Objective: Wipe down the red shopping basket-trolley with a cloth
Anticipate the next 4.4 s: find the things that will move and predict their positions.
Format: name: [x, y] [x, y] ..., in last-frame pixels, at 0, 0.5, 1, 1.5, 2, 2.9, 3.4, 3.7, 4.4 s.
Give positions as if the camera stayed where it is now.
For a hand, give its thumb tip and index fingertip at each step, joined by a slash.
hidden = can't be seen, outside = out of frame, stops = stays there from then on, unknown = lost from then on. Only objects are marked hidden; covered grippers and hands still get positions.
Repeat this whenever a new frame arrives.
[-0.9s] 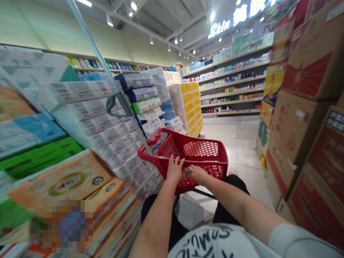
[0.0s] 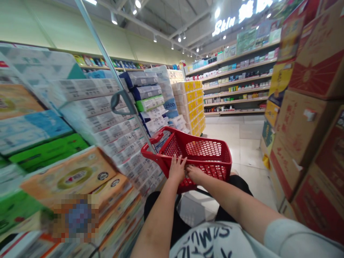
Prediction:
crumpled beige cloth: [187, 171] [188, 174] [186, 167] [193, 173] [193, 171] [203, 169] [194, 165] [191, 167] hidden
left hand: [183, 170]/[186, 158] [184, 170]/[185, 158] [183, 170]/[185, 158] [182, 170]/[185, 158] [181, 170]/[185, 157] [190, 165]/[185, 156] [186, 164]/[186, 156] stops
right hand: [187, 176]/[186, 176] [189, 176]/[188, 176] [188, 172]/[187, 171] [194, 175]/[194, 175] [198, 173]/[196, 172] [207, 172]/[203, 172] [199, 169]/[195, 167] [192, 170]/[190, 169] unknown

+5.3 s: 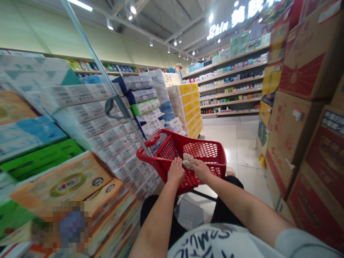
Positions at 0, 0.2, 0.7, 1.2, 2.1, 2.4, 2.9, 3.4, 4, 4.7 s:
crumpled beige cloth: [188, 161] [189, 165] [189, 163] [194, 164] [194, 163] [195, 163] [198, 163] [199, 162] [201, 163] [210, 163]
right hand: [193, 167]/[189, 163] [190, 160]/[192, 163] [194, 168]/[191, 163] [199, 166]/[196, 163] [201, 168]/[196, 164] [196, 162]/[199, 163] [203, 165]/[201, 162] [207, 168]/[201, 163] [209, 167]/[204, 163] [217, 165]/[214, 163]

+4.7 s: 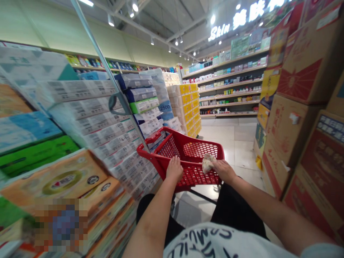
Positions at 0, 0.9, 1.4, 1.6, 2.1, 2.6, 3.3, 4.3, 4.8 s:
red shopping basket-trolley: [186, 158] [186, 161] [188, 162] [190, 162] [188, 158] [187, 159] [190, 158] [201, 152] [194, 153]
crumpled beige cloth: [207, 164] [206, 171] [204, 176] [203, 176] [190, 175] [192, 177] [195, 177] [207, 167] [194, 168]
left hand: [180, 166]/[178, 158] [176, 167]/[172, 160] [177, 167]/[172, 160] [177, 165]/[172, 158] [180, 168]/[174, 166] [182, 170]/[177, 167] [186, 171]/[181, 167] [196, 162]/[191, 160] [187, 160]/[185, 161]
right hand: [214, 166]/[211, 165] [209, 175]/[212, 179] [207, 181]/[210, 184] [205, 182]/[208, 184] [191, 183]/[195, 184] [193, 185]/[198, 186] [196, 185]/[201, 186] [207, 176]/[214, 178] [193, 174]/[198, 175]

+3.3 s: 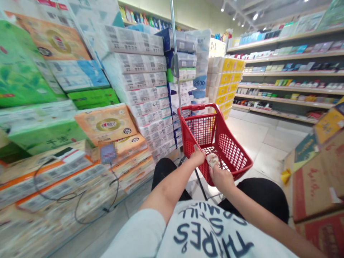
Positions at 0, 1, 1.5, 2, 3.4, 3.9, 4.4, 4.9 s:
red shopping basket-trolley: [212, 142] [226, 140] [217, 138] [221, 140] [214, 139] stops
crumpled beige cloth: [212, 161] [228, 157] [213, 153] [217, 156] hidden [205, 156] stops
left hand: [204, 152]/[199, 147] [217, 148]/[211, 144] [207, 143]/[205, 144] [210, 149]/[205, 144] [198, 147]/[196, 139] [204, 154]/[207, 148] [200, 152]/[204, 148] [204, 152]/[206, 146]
right hand: [211, 168]/[216, 171] [225, 164]/[232, 170] [210, 157]/[215, 161] [212, 163]/[218, 167] [197, 162]/[196, 156] [206, 165]/[201, 159] [200, 168]/[194, 166] [207, 166]/[201, 163]

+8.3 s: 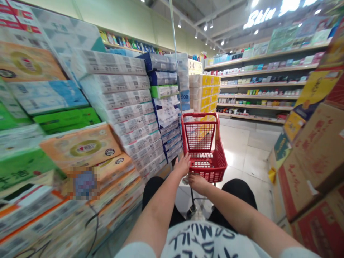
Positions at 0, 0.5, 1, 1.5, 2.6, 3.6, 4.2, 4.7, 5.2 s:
red shopping basket-trolley: [203, 149] [204, 150] [203, 149] [203, 149] [203, 152] [208, 151] stops
crumpled beige cloth: [189, 177] [190, 185] [187, 178] [193, 181] [182, 185] [189, 182] [189, 177] [192, 184] [188, 176]
left hand: [190, 162]/[191, 156] [190, 163]/[191, 156] [189, 163]/[190, 156] [189, 165]/[190, 156] [182, 167]/[180, 155] [188, 165]/[189, 165] [189, 166]/[189, 166] [190, 166]/[191, 166] [188, 165]/[190, 162]

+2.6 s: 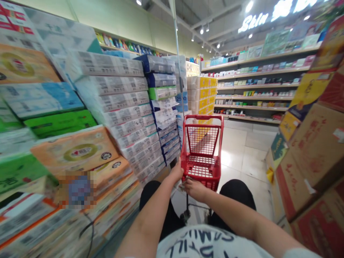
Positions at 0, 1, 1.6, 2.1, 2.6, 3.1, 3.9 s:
crumpled beige cloth: [182, 186] [189, 183] [189, 178] [192, 185] [188, 177] [190, 179] [194, 187]
left hand: [181, 169]/[180, 156] [187, 166]/[188, 166] [188, 167]/[189, 167] [190, 167]/[190, 167] [188, 166]/[190, 163] stops
right hand: [185, 190]/[184, 190] [190, 183]/[189, 186] [190, 184]/[191, 186] [190, 185]/[191, 187] [189, 183]/[188, 183] [191, 185]/[190, 186] [198, 189]/[194, 190]

